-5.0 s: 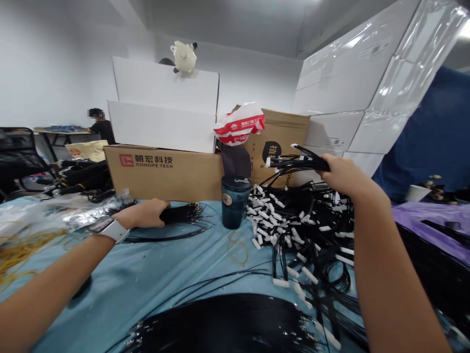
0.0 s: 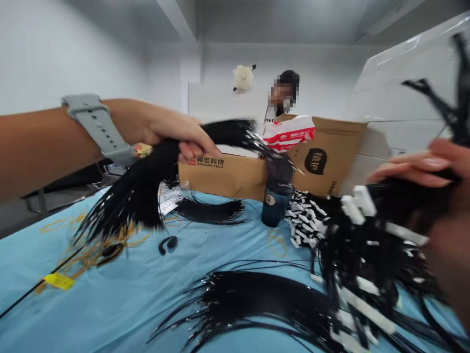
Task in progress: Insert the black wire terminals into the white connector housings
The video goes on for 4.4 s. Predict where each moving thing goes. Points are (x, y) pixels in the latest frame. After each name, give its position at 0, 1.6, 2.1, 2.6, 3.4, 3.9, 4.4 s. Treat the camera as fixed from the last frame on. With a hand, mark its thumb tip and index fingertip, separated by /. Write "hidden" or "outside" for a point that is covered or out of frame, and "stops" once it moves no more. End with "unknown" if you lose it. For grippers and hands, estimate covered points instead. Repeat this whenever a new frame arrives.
bunch of black cables with white connectors: hidden (282, 212) (317, 202) (229, 167) (227, 195) (237, 195) (240, 201)
bundle of loose black wires: (162, 162) (287, 293) hidden hidden hidden hidden hidden
left hand: (219, 164)/(213, 167) (256, 292)/(284, 286) (255, 280)/(253, 240) (229, 230)/(232, 218) (218, 220)/(220, 213) (214, 203)/(215, 194) (229, 238)/(221, 244)

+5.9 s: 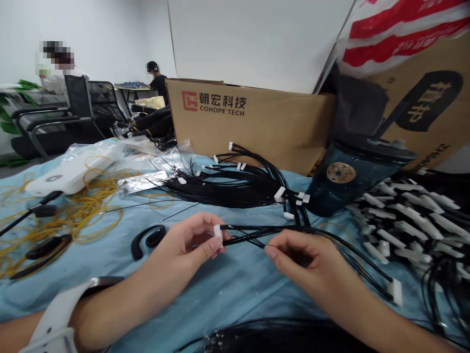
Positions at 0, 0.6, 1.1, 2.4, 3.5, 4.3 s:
black wire harness with white connector housings: (294, 233) (300, 252) (301, 252) (299, 262) (296, 250) (288, 245)
left hand: (233, 239)/(224, 233) (241, 261)/(238, 260) (243, 263)/(239, 261) (239, 277)/(245, 280) (247, 265)/(239, 263) (244, 260)/(234, 246)
right hand: (265, 247)/(269, 266) (264, 265)/(266, 283) (267, 268)/(273, 291) (259, 280)/(262, 303) (269, 286)/(273, 311) (298, 244)/(307, 275)

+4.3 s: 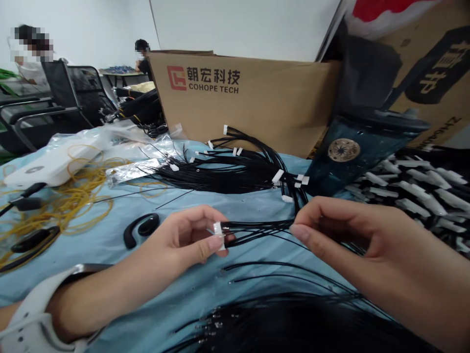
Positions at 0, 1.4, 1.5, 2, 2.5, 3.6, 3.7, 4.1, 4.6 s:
black wire harness with white connector housings: (283, 227) (282, 227) (283, 227) (285, 227) (292, 237) (291, 236) (292, 236) stops
left hand: (237, 244)/(227, 232) (230, 237)/(227, 230) (230, 239)/(227, 233) (239, 248)/(227, 237) (239, 253)/(231, 242) (234, 262)/(244, 260) (231, 265)/(244, 266) (227, 255)/(238, 256) (227, 255)/(237, 255)
right hand: (293, 226)/(302, 256) (286, 244)/(303, 277) (282, 244)/(301, 274) (283, 247)/(301, 271) (273, 247)/(288, 273) (265, 282)/(267, 287) (258, 292)/(270, 293) (247, 251)/(257, 275) (238, 253)/(253, 278)

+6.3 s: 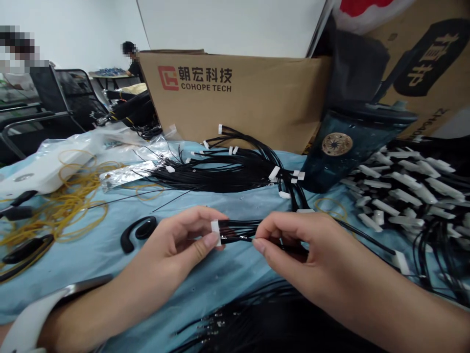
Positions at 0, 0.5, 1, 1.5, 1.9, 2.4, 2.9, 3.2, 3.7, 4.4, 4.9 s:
few black wires with metal terminals: (290, 250) (289, 249) (286, 249) (285, 251) (285, 252) (283, 252) (284, 253) (285, 253) (285, 254) stops
left hand: (227, 237)/(229, 226) (225, 232)/(227, 223) (228, 238)/(233, 231) (228, 236)/(234, 231) (228, 239)/(232, 234) (229, 237)/(232, 232) (226, 237)/(231, 233) (226, 234)/(231, 230) (228, 234)/(231, 229) (229, 240)/(235, 235) (229, 243)/(238, 238)
right hand: (261, 242)/(264, 264) (265, 245)/(267, 261) (252, 241)/(252, 259) (253, 248)/(254, 262) (252, 245)/(253, 264) (250, 245)/(252, 267) (249, 247)/(253, 268) (252, 246)/(256, 265) (256, 246)/(256, 266) (247, 249)/(252, 266) (245, 244)/(248, 265)

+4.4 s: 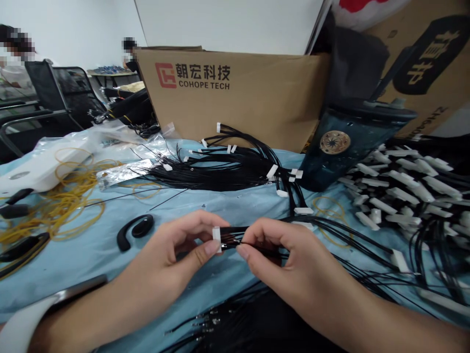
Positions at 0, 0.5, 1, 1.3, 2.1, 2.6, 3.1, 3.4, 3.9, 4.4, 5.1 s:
left hand: (224, 239)/(231, 233) (225, 241)/(234, 236) (226, 239)/(231, 233) (225, 236)/(232, 231) (224, 238)/(232, 232) (224, 241)/(230, 234) (224, 242)/(231, 238) (224, 243)/(231, 239) (230, 246)/(235, 237) (230, 251)/(236, 238) (230, 250)/(232, 240)
right hand: (243, 248)/(248, 265) (241, 242)/(243, 263) (244, 240)/(249, 257) (244, 239)/(247, 256) (253, 246)/(251, 260) (251, 249)/(249, 262) (245, 248)/(248, 267) (241, 244)/(244, 263) (243, 254)/(242, 270) (241, 253)/(238, 266) (242, 262)/(238, 270)

